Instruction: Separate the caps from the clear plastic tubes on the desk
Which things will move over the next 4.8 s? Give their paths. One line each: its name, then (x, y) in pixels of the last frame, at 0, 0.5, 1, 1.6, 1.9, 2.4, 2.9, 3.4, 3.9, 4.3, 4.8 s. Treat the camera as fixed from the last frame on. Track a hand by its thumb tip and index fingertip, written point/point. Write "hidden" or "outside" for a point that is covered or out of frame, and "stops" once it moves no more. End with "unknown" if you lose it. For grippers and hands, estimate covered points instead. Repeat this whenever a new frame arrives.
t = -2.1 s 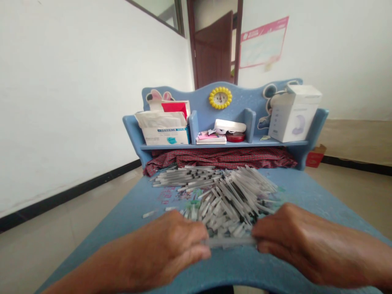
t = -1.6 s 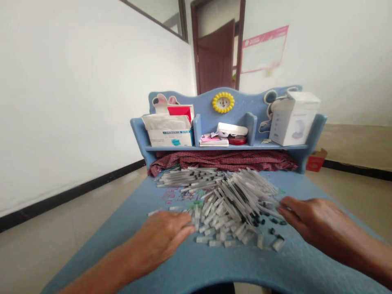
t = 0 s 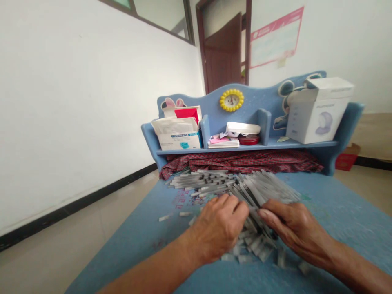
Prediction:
clear plastic tube: (252, 212) (255, 217) (253, 213) (251, 211) (251, 211) (254, 220) (253, 222) (254, 221) (222, 193) (227, 197) (230, 200)
left hand: (238, 215)/(238, 215) (245, 226)/(246, 228) (243, 221)/(245, 223) (244, 218)/(244, 220) (245, 219)/(245, 221) (249, 225)/(247, 238) (248, 227)/(242, 246) (248, 227)/(247, 238) (219, 195)/(218, 206) (225, 202)/(224, 208) (229, 206)/(230, 210)
right hand: (261, 212)/(270, 225) (261, 214)/(274, 234) (260, 212)/(268, 226) (259, 210)/(266, 219) (257, 211)/(263, 217) (262, 224)/(263, 219) (266, 219)/(270, 221) (262, 219)/(264, 214) (286, 189)/(282, 190) (279, 210)/(279, 216) (293, 220)/(288, 224)

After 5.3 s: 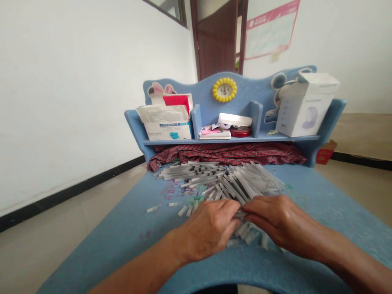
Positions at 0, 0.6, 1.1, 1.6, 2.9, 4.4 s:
clear plastic tube: (240, 214) (238, 265) (284, 203) hidden hidden hidden
clear plastic tube: hidden hidden hidden hidden (199, 181) (235, 192)
left hand: (235, 221)/(235, 220) (224, 290)/outside (194, 224)/(183, 238) (221, 198)/(215, 196) (188, 192)/(187, 196) (223, 197)/(217, 209)
right hand: (248, 217)/(247, 224) (263, 283)/outside (287, 207)/(296, 214) (253, 185)/(259, 189) (255, 184)/(259, 192) (249, 184)/(254, 192)

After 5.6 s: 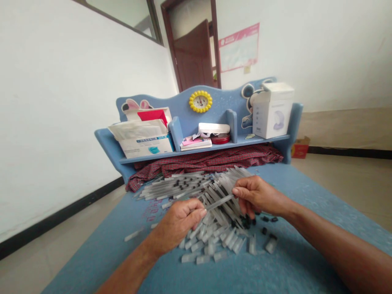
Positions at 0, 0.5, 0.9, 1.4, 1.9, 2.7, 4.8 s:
clear plastic tube: (219, 203) (219, 206) (217, 207) (212, 203) (197, 193) (206, 202) hidden
left hand: (205, 211)/(200, 223) (207, 213)/(199, 229) (206, 214)/(201, 228) (201, 209)/(193, 222) (189, 199)/(180, 211) (199, 209)/(190, 219) unknown
right hand: (229, 192)/(238, 199) (229, 200)/(238, 203) (234, 201)/(238, 195) (238, 187)/(242, 181) (242, 195)/(238, 199) (265, 214)/(266, 223) (233, 199)/(240, 203)

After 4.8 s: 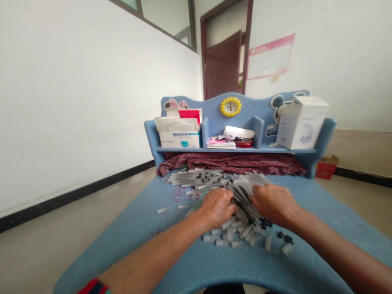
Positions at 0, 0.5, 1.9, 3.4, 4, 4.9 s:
clear plastic tube: hidden hidden (238, 193) (239, 194) (239, 197) (226, 187)
right hand: (253, 194)/(258, 200) (254, 188)/(260, 196) (250, 190)/(251, 194) (255, 194)/(257, 192) (253, 197)/(256, 198) (278, 205)/(278, 208)

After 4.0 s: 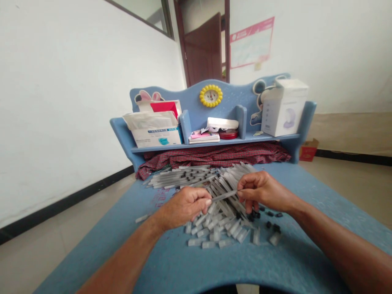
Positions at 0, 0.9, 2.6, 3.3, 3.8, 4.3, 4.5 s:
clear plastic tube: (224, 196) (210, 187) (270, 192) hidden hidden hidden hidden
clear plastic tube: hidden hidden hidden hidden (200, 182) (223, 192) (223, 193)
left hand: (212, 202)/(209, 211) (203, 193)/(200, 199) (184, 219)/(174, 236) (193, 188)/(192, 191) (188, 192)/(189, 194) (204, 209)/(207, 208) (208, 206)/(212, 206)
right hand: (237, 195)/(241, 195) (265, 199)/(264, 202) (265, 193)/(275, 200) (243, 177)/(251, 182) (243, 179)/(248, 184) (238, 179)/(250, 195) (236, 180)/(248, 196)

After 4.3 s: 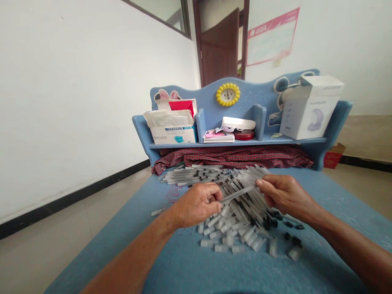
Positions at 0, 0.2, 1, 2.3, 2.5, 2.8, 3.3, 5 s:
clear plastic tube: (238, 194) (238, 195) (239, 194) (239, 197) (241, 200) (208, 181) (221, 189) (287, 201)
left hand: (218, 209)/(221, 209) (223, 206)/(226, 207) (225, 203)/(226, 212) (227, 206)/(222, 218) (230, 209)/(222, 222) (204, 189)/(197, 196) (213, 197)/(210, 203) (182, 215)/(175, 227)
right hand: (255, 182)/(267, 200) (254, 183)/(265, 201) (252, 187)/(261, 200) (256, 191)/(259, 188) (254, 194)/(256, 190) (283, 165)/(283, 162) (282, 198)/(280, 205) (284, 200)/(296, 211)

